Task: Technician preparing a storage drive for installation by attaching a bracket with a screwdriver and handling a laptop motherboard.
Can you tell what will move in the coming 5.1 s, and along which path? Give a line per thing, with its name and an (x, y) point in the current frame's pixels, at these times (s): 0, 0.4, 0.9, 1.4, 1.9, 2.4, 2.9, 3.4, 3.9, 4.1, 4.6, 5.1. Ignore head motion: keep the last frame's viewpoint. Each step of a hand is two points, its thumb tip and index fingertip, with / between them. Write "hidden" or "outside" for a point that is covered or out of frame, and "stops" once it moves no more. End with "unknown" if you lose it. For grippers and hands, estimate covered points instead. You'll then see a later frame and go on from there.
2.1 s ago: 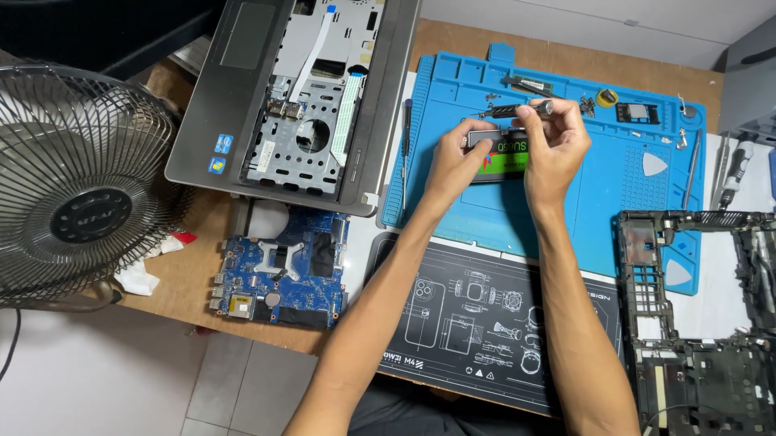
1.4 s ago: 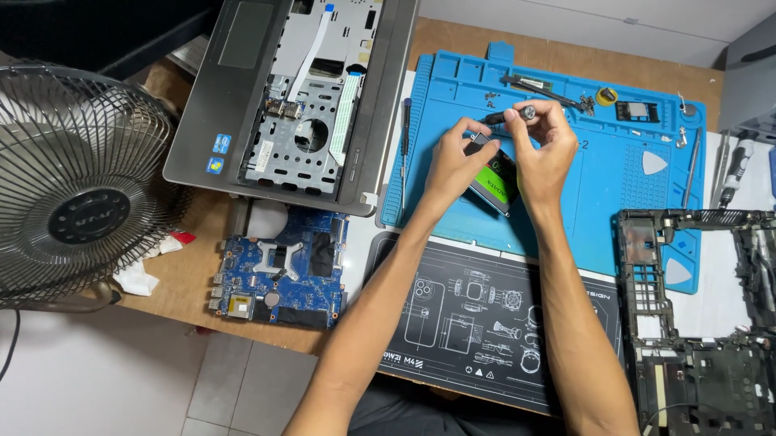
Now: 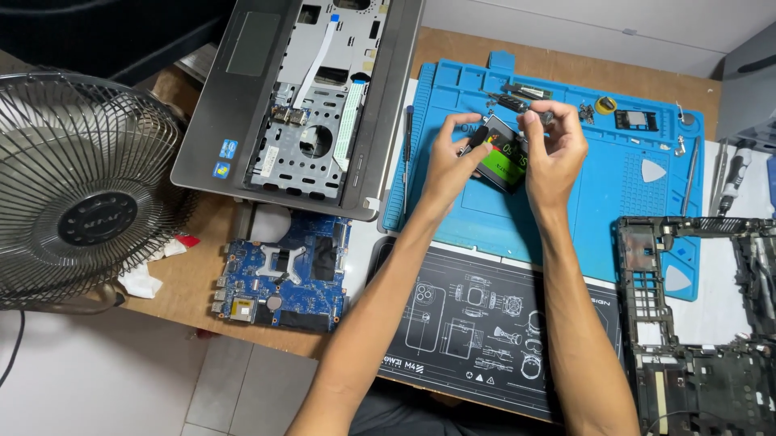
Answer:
black SSD with green label: (500, 154) (475, 152) (477, 152) (477, 145) (474, 145) (472, 147) (472, 148) (476, 150) (477, 151) (477, 151) (478, 152) (476, 143)
black and silver precision screwdriver: (521, 119) (532, 108) (522, 119) (522, 121) (521, 123) (519, 116) (525, 119) (538, 119) (536, 120) (534, 120) (537, 118) (562, 118)
left hand: (489, 142)/(482, 113) (475, 135)/(459, 109) (472, 135)/(483, 128) (481, 123)/(484, 120) (478, 125)/(479, 123) (475, 127)/(475, 127) (476, 127)/(475, 130) (479, 129)/(480, 130) (477, 128)/(482, 131) (476, 127)/(480, 133) (478, 123)/(484, 128) (484, 140)/(461, 105)
right hand: (530, 111)/(531, 102) (563, 107)/(554, 101) (555, 111)/(542, 106) (551, 113)/(540, 107) (550, 114)/(539, 109) (516, 122)/(524, 105) (522, 123)/(528, 109) (535, 120)/(540, 108) (533, 121)/(539, 110) (530, 122)/(537, 109) (531, 121)/(540, 107) (561, 119)/(573, 108)

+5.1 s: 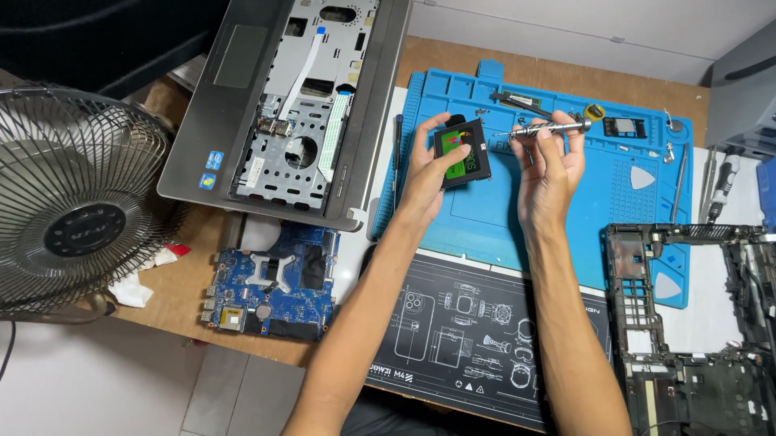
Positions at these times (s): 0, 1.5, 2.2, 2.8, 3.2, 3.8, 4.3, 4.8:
black SSD with green label: (462, 153) (444, 130) stops
black and silver precision screwdriver: (546, 128) (542, 129) (534, 133) (529, 133) stops
left hand: (469, 149)/(447, 115) (459, 136)/(445, 123) stops
right hand: (544, 129)/(557, 118) (544, 128)/(590, 118) (535, 132)/(596, 117) (524, 129)/(590, 115) (528, 131)/(585, 116) (530, 131)/(575, 115) stops

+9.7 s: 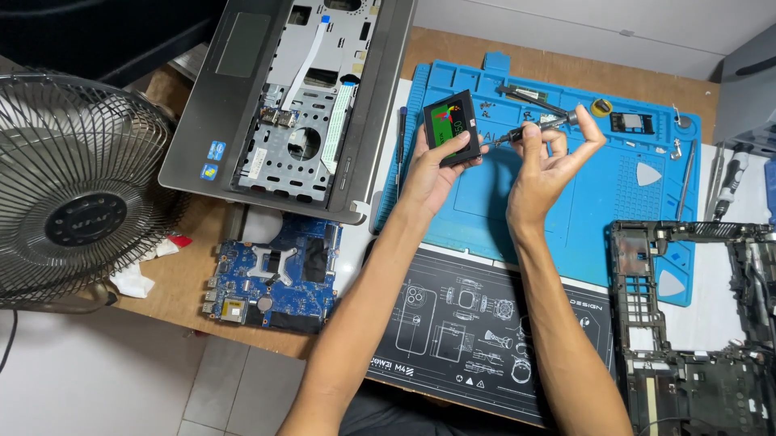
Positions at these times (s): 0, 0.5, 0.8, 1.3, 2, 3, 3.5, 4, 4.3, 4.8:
black SSD with green label: (452, 130) (451, 129) (451, 129) (452, 130) (452, 130) (468, 138) (478, 144) (480, 145) stops
black and silver precision screwdriver: (532, 130) (531, 127) (531, 128) (532, 130) (532, 130) (558, 126) (566, 126) (569, 126) (569, 126) (580, 131)
left hand: (469, 135)/(449, 119) (468, 135)/(449, 118) (468, 136)/(450, 119) (469, 135)/(450, 121) (469, 135)/(451, 120) (476, 140)/(470, 130) (485, 146)/(481, 132) (486, 148)/(484, 132) (486, 148)/(483, 131) (493, 153)/(487, 134)
right hand: (536, 124)/(582, 109) (534, 125)/(582, 107) (533, 124)/(583, 108) (535, 124)/(584, 111) (534, 122)/(587, 108) (556, 124)/(572, 114) (563, 123)/(578, 113) (566, 124)/(581, 114) (567, 122)/(581, 115) (578, 124)/(587, 119)

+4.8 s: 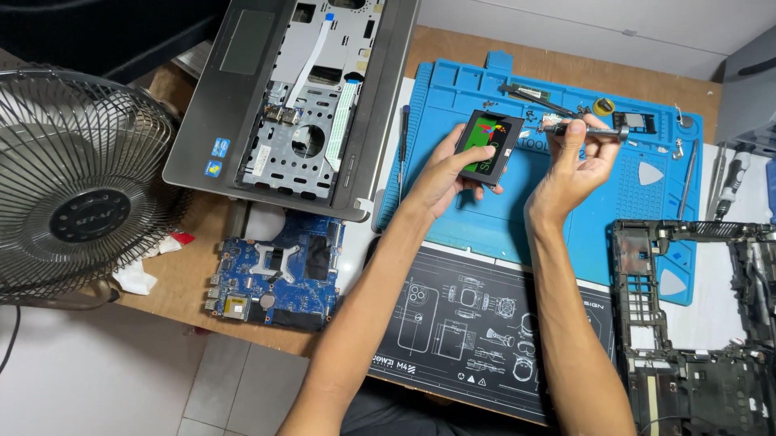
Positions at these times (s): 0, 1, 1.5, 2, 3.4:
black SSD with green label: (489, 147) (495, 133) (457, 137) (451, 135) (440, 137)
black and silver precision screwdriver: (583, 131) (593, 136) (539, 131) (535, 133) (491, 149)
left hand: (496, 152)/(490, 133) (481, 132)/(477, 128) (459, 120)/(457, 118) (456, 119)/(456, 120) (449, 133)/(414, 112)
right hand: (581, 123)/(590, 119) (600, 128)/(604, 125) (543, 121)/(548, 115) (537, 124)/(541, 117) (483, 144)/(486, 141)

